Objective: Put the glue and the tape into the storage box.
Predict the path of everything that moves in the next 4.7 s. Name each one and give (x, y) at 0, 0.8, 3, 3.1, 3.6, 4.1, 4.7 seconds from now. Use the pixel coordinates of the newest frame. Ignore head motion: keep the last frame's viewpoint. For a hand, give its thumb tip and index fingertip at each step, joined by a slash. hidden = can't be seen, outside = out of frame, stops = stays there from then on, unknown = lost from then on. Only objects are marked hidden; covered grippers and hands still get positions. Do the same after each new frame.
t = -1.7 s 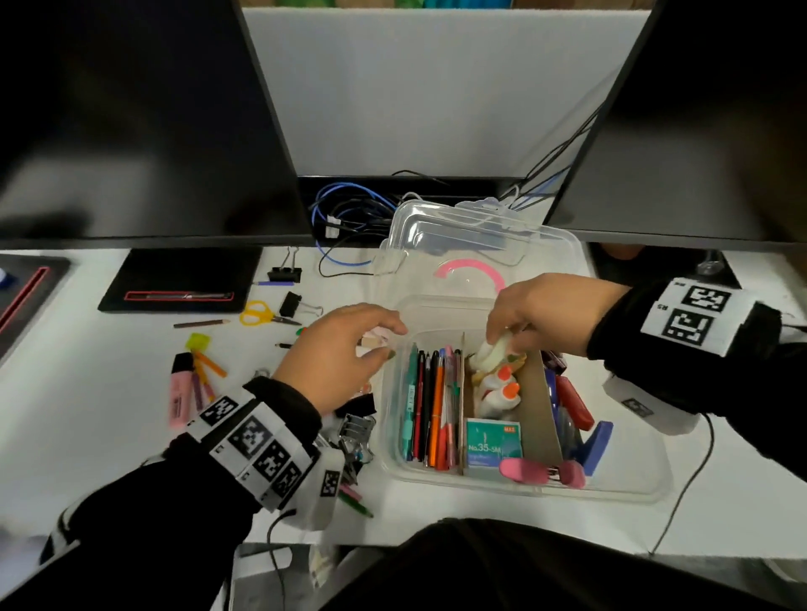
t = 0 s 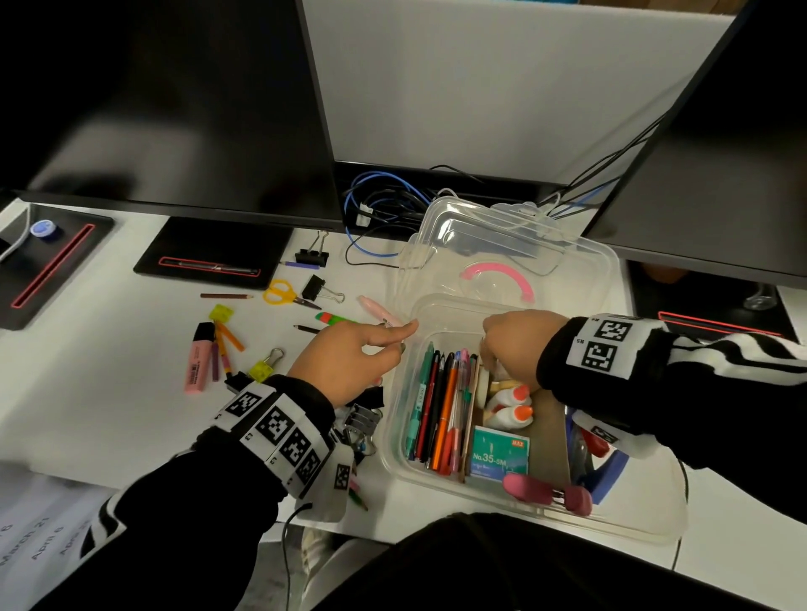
roll of pale tape: (483, 388) (483, 388) (492, 366) (494, 366) (506, 368) (503, 363) (499, 357)
left hand: (403, 341)/(423, 319) (398, 342)/(418, 319) (494, 348)/(488, 340) (500, 338)/(486, 330) (514, 345)/(512, 340) (496, 347)/(519, 339) (500, 335)/(504, 336)
right hand: (493, 354)/(479, 344) (527, 339)/(517, 329) (545, 376)/(539, 367) (536, 374)/(542, 361) (553, 375)/(544, 364) (549, 371)/(545, 363) (542, 345)/(532, 334)

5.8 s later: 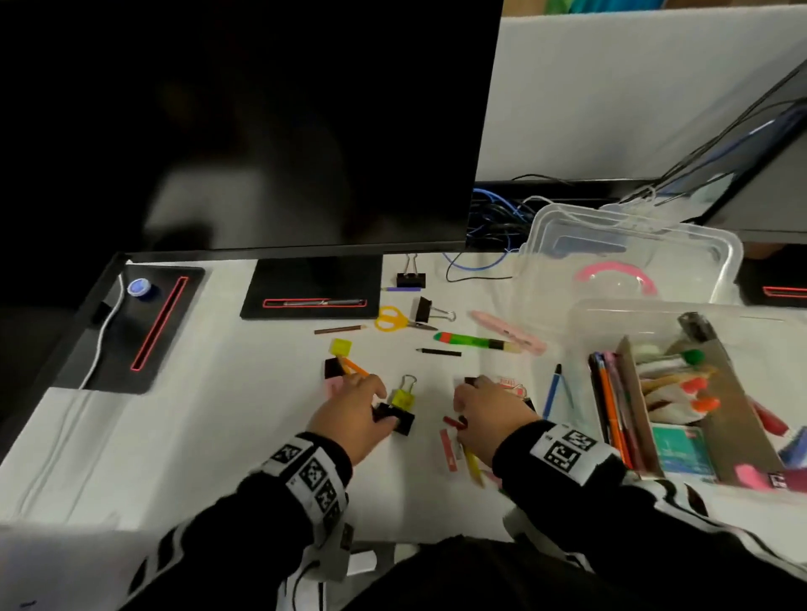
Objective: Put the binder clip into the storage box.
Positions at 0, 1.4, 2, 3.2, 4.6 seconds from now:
large black binder clip: (395, 417) (399, 361) (515, 332) (687, 435) (699, 443)
large black binder clip: (472, 383) (443, 359) (550, 325) (696, 441) (717, 444)
left hand: (396, 417)/(387, 396) (421, 363)/(410, 324) (538, 346)/(531, 294) (707, 459)/(700, 411) (694, 435)/(701, 420)
right hand: (464, 424)/(457, 403) (453, 345)/(449, 341) (573, 309)/(567, 304) (729, 412)/(767, 429) (744, 434)/(774, 427)

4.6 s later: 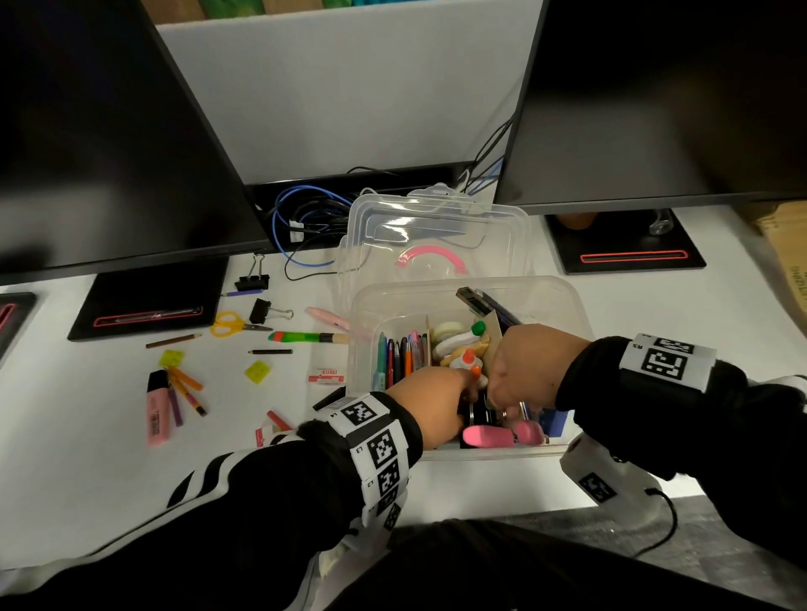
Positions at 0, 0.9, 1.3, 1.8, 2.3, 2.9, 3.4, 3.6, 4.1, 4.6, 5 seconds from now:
large black binder clip: (319, 466) (319, 466) (319, 466) (319, 466) (319, 466) (313, 462) (309, 458) (301, 449) (300, 440) (276, 407) (247, 380)
large black binder clip: (330, 399) (330, 399) (330, 399) (330, 399) (330, 399) (328, 399) (325, 400) (324, 400) (322, 374) (320, 348) (282, 334)
metal drawing compass: (292, 452) (292, 452) (292, 452) (292, 452) (292, 452) (287, 420) (284, 399) (282, 391) (280, 383) (283, 373) (272, 385)
left hand: (462, 404)/(476, 389) (450, 406)/(459, 399) unknown
right hand: (494, 397)/(504, 388) (490, 392)/(513, 390) (494, 398)/(509, 389) (470, 359)/(478, 356) (295, 378)/(297, 372) (314, 407)/(317, 383) (319, 410)/(332, 408) (325, 406)/(339, 400) (331, 390)/(345, 376) (326, 367)/(341, 333) (300, 331)/(303, 314)

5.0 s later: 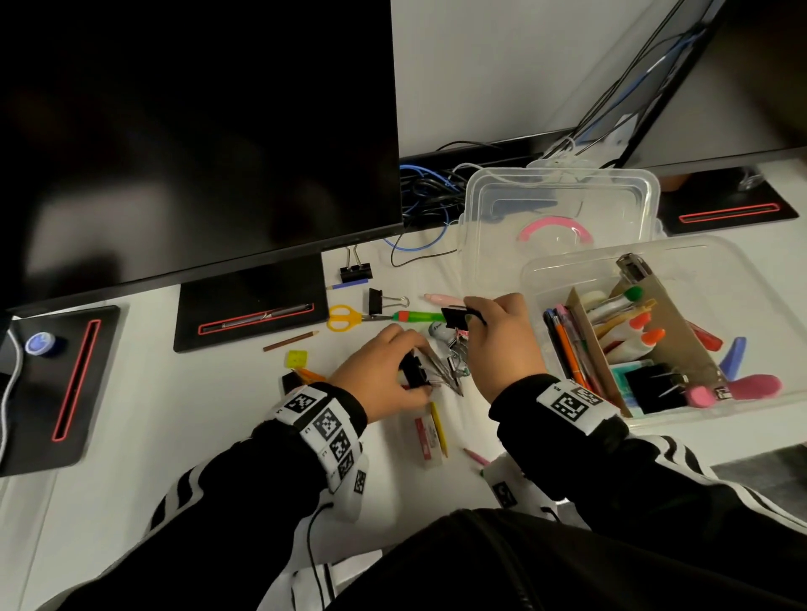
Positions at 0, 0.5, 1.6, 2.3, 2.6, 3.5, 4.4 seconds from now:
large black binder clip: (414, 369) (445, 335) (665, 352) (644, 380) stops
large black binder clip: (456, 317) (523, 290) (687, 341) (668, 355) (670, 353) (660, 356) (659, 361)
metal drawing compass: (441, 372) (444, 352) stops
left hand: (433, 389)/(431, 348) (459, 348)/(454, 321) (674, 378)/(658, 322) (653, 397)/(623, 360) (607, 363)/(624, 362) (605, 361)/(621, 351) (593, 358)/(613, 357)
right hand: (477, 312)/(465, 296) (537, 281)/(532, 254) (715, 302)/(675, 303) (704, 304)/(661, 301) (695, 307)/(661, 311) (684, 308)/(642, 309) (712, 338)/(694, 347)

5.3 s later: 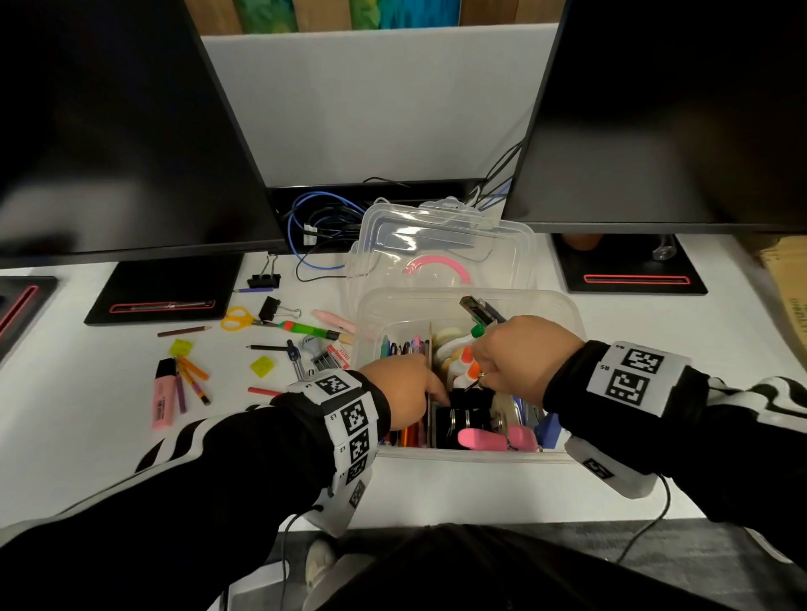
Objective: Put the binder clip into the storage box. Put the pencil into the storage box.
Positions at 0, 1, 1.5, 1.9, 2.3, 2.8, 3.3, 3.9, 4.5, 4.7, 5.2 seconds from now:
short yellow pencil: hidden hidden hidden (277, 434) (277, 434) (277, 434) (277, 434) (278, 419) (246, 388) (247, 393) (274, 377)
short red pencil: (264, 392) (264, 392) (264, 392) (264, 392) (264, 392) (264, 392) (264, 392) (264, 392) (263, 392) (267, 392) (280, 396)
short pink pencil: hidden hidden hidden (305, 478) (305, 478) (306, 476) (299, 424) (304, 426) (293, 432) (295, 429) (301, 422)
short green pencil: hidden hidden hidden (312, 500) (312, 500) (304, 488) (291, 429) (293, 426) (283, 423) (283, 424) (298, 426)
left hand: (415, 386)/(454, 398) (433, 400)/(440, 406) (422, 378)/(446, 385) (275, 328)/(300, 328) (220, 420)/(248, 399) (248, 466)/(266, 450) (240, 431)/(250, 430) (271, 428)/(269, 429) (246, 388)/(258, 379) (242, 385)/(263, 382) (271, 388)/(287, 384)
right hand: (483, 362)/(502, 370) (498, 375)/(489, 373) (463, 358)/(455, 345) (354, 353)/(349, 349) (267, 425)/(263, 412) (296, 506)/(313, 462) (286, 431)/(306, 426) (293, 431)/(311, 433) (286, 440)/(298, 440) (290, 430)/(301, 433) (307, 417)/(303, 410)

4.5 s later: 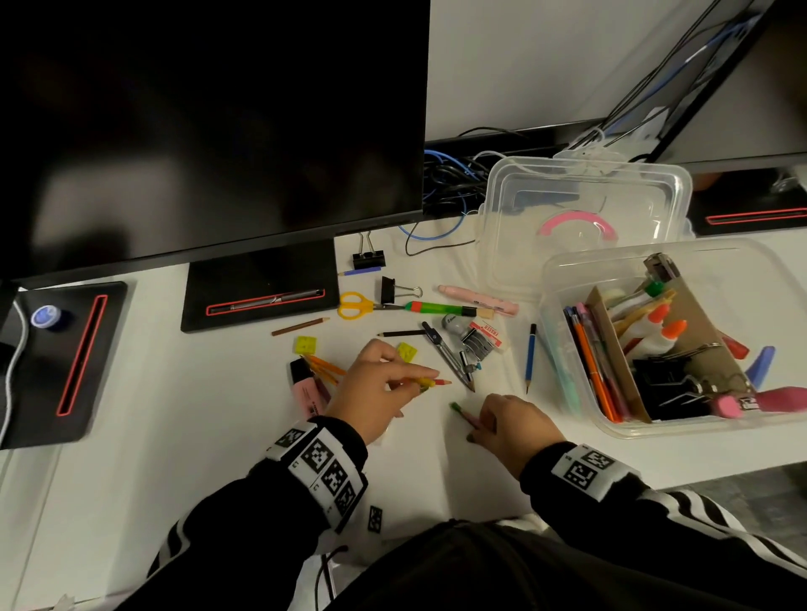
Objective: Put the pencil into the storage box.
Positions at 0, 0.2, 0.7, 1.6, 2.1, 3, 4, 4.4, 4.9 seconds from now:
short yellow pencil: (424, 380) (418, 385) (430, 364) (434, 390) (439, 395) hidden (506, 268) (651, 253) (616, 307)
short red pencil: (436, 382) (433, 381) (435, 383) (437, 397) hidden hidden (504, 277) (641, 258) (605, 315)
short pink pencil: (469, 418) (470, 415) (474, 407) (469, 422) (436, 340) (380, 334) (580, 237) (677, 249) (642, 278)
short green pencil: (459, 411) (457, 412) (475, 412) hidden hidden hidden (561, 284) (665, 287) (643, 316)
short black pencil: (401, 333) (401, 333) (401, 333) (401, 333) (401, 333) hidden (557, 264) (656, 286) (638, 298)
left hand: (422, 381)/(436, 369) (411, 378)/(432, 371) (436, 377)/(440, 369) (433, 386)/(448, 345) (426, 394)/(430, 381) (413, 407)/(414, 393) (498, 287)/(518, 278) (636, 276)/(685, 264) (625, 310)/(624, 306)
right hand: (464, 428)/(483, 426) (465, 417)/(480, 419) (484, 401)/(472, 395) (500, 465)/(497, 451) (440, 342)/(437, 329) (390, 323)/(400, 316) (556, 250)/(544, 265) (644, 264)/(636, 271) (617, 299)/(628, 305)

